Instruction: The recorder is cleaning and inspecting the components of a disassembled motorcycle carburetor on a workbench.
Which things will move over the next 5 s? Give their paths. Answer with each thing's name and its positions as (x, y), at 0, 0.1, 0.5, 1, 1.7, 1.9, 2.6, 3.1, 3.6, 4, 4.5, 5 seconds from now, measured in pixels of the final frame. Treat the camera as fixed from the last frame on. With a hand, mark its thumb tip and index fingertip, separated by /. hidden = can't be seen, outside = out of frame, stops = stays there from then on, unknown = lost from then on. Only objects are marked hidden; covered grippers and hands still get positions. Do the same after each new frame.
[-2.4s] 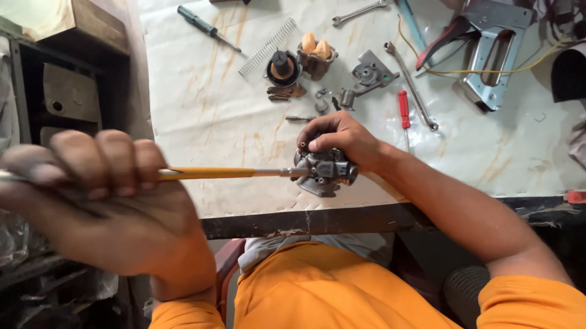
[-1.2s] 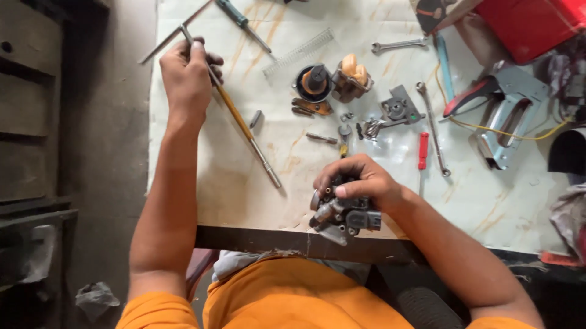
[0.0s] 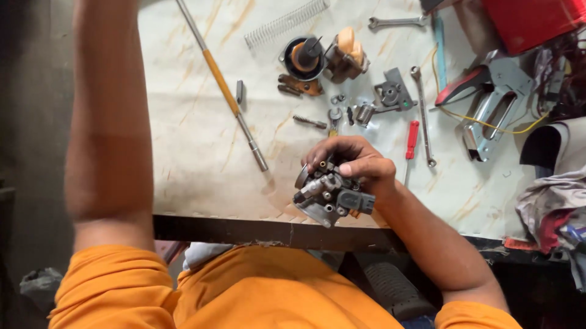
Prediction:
grey metal carburetor body: (330, 194) (329, 190) (328, 173) (327, 175) (329, 177) (329, 179) (327, 180) (325, 178) stops
green-handled screwdriver: hidden hidden (284, 104) (286, 121) (293, 129) (303, 129) (295, 156) (305, 160) (298, 157) (297, 161) (299, 159) (281, 179)
small metal valve housing with black tip: (313, 189) (312, 185) (311, 168) (317, 166) (322, 167) (323, 169) (313, 173) (308, 174) (307, 174) stops
right hand: (353, 173)/(322, 164) (354, 167)/(321, 158) (350, 149)/(320, 141) (344, 149)/(317, 142) (339, 154)/(315, 147) (340, 154)/(316, 143) (337, 159)/(313, 155) (336, 160)/(312, 156) (333, 159)/(311, 155) (334, 161)/(310, 157) stops

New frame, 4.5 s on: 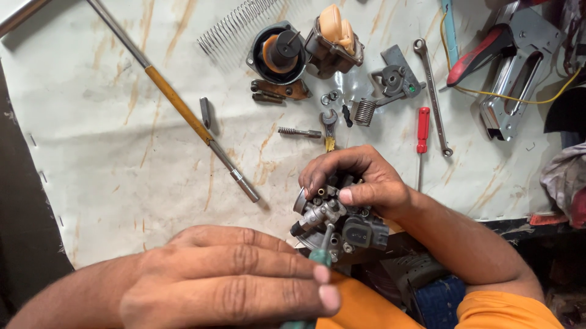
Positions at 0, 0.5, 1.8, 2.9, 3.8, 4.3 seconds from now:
green-handled screwdriver: (319, 260) (300, 304) (312, 260) (315, 260) (287, 295) (306, 258)
left hand: (288, 321)/(315, 283) (276, 322)/(301, 283) (276, 321)/(309, 280) (288, 313)/(313, 278) (292, 318)/(304, 273) (308, 303)/(290, 284)

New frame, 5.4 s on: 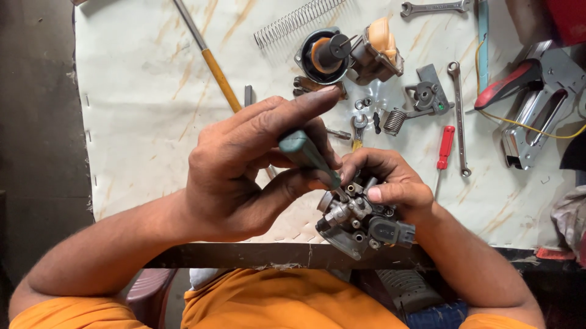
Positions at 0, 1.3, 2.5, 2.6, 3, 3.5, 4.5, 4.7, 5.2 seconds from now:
grey metal carburetor body: (361, 218) (364, 219) (370, 226) (371, 225) (370, 223) (367, 222) (357, 226) stops
green-handled screwdriver: (318, 166) hidden (344, 229) (334, 231) (347, 225) (349, 217) (329, 231) (349, 224) (340, 229)
left hand: (327, 177)/(330, 86) (328, 233)/(350, 192) (305, 263)/(323, 244) (309, 260)/(315, 226) (307, 273)/(325, 252) (318, 263)/(327, 229) (326, 281)/(343, 273) (353, 277)/(351, 252) (344, 265)/(364, 235)
right hand: (379, 195)/(350, 180) (373, 198)/(346, 180) (377, 204)/(345, 191) (377, 206)/(346, 192) (376, 204)/(345, 190) (374, 203)/(342, 189) (368, 208)/(341, 188) stops

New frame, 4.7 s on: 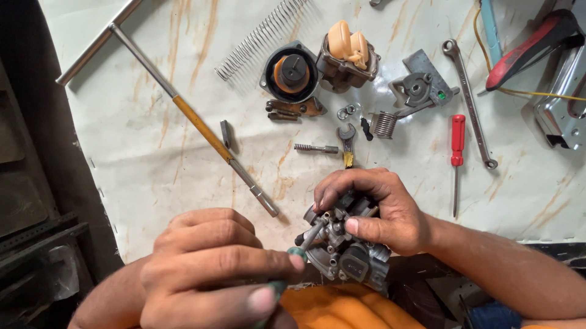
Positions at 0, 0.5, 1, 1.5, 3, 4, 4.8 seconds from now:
grey metal carburetor body: (344, 247) (346, 244) (346, 242) (344, 238) (346, 227) (334, 235) (334, 235)
green-handled screwdriver: (293, 258) (273, 266) (283, 247) (259, 205) (255, 148) stops
small metal valve housing with black tip: (324, 232) (327, 232) (324, 233) (323, 227) (328, 210) (277, 133) (284, 132)
left hand: (289, 315)/(271, 293) (281, 301)/(253, 285) (294, 273)/(243, 252) (266, 228)/(207, 167) (305, 230)/(300, 212) (270, 144)/(254, 137) (280, 153)/(257, 136)
right hand: (352, 228)/(329, 206) (353, 227)/(330, 206) (353, 226)/(330, 206) (356, 220)/(334, 198) (362, 211)/(341, 188) (352, 221)/(333, 197) (356, 219)/(334, 195)

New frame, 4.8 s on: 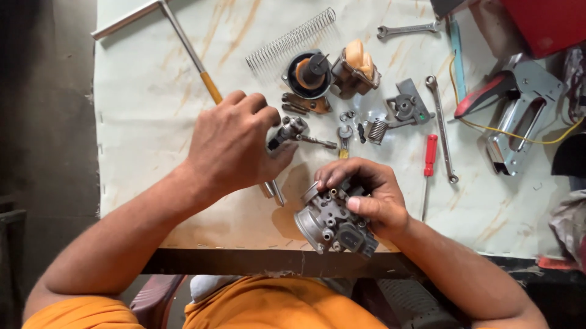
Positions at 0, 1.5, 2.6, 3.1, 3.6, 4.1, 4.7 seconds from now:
grey metal carburetor body: (333, 222) (317, 204) (328, 231) (320, 226) (322, 229) (321, 237) (319, 238)
left hand: (287, 146)/(268, 128) (319, 235)/(308, 167) (312, 261)/(331, 185) (308, 243)/(324, 176) (313, 256)/(323, 178) (315, 267)/(327, 182) (310, 262)/(333, 183)
right hand: (356, 206)/(335, 187) (373, 201)/(347, 157) (397, 207)/(376, 165) (371, 204)/(368, 190) outside outside unknown

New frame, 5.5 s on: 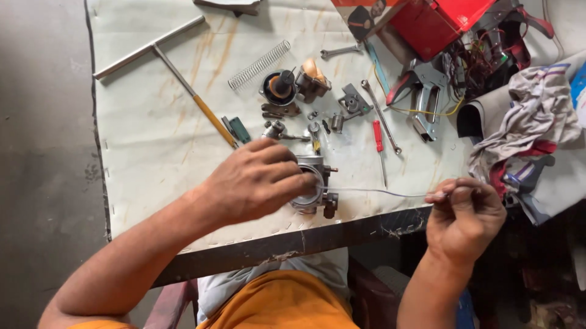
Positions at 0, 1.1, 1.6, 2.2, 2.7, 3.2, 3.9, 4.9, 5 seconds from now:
grey metal carburetor body: (309, 186) (309, 186) (309, 186) (314, 199) (321, 200) (315, 191) (312, 192) (310, 199) (309, 199)
thin blue wire: (383, 192) (363, 250) (333, 268) (446, 277) (415, 237) (393, 227) (375, 227) (387, 245) (385, 242)
left hand: (300, 192)/(309, 180) (318, 261)/(330, 248) (310, 276)/(305, 269) (305, 227)/(299, 186) (301, 236)/(290, 190) (302, 237)/(297, 191) (296, 234)/(295, 200) (318, 250)/(318, 243) (320, 249)/(319, 245)
right hand: (457, 191)/(455, 190) (387, 254)/(388, 255) (346, 264)/(350, 258) (501, 212)/(503, 200) (364, 215)/(373, 209) (352, 214)/(360, 206) (330, 206)/(350, 204) (350, 218)/(361, 216) (350, 217)/(361, 214)

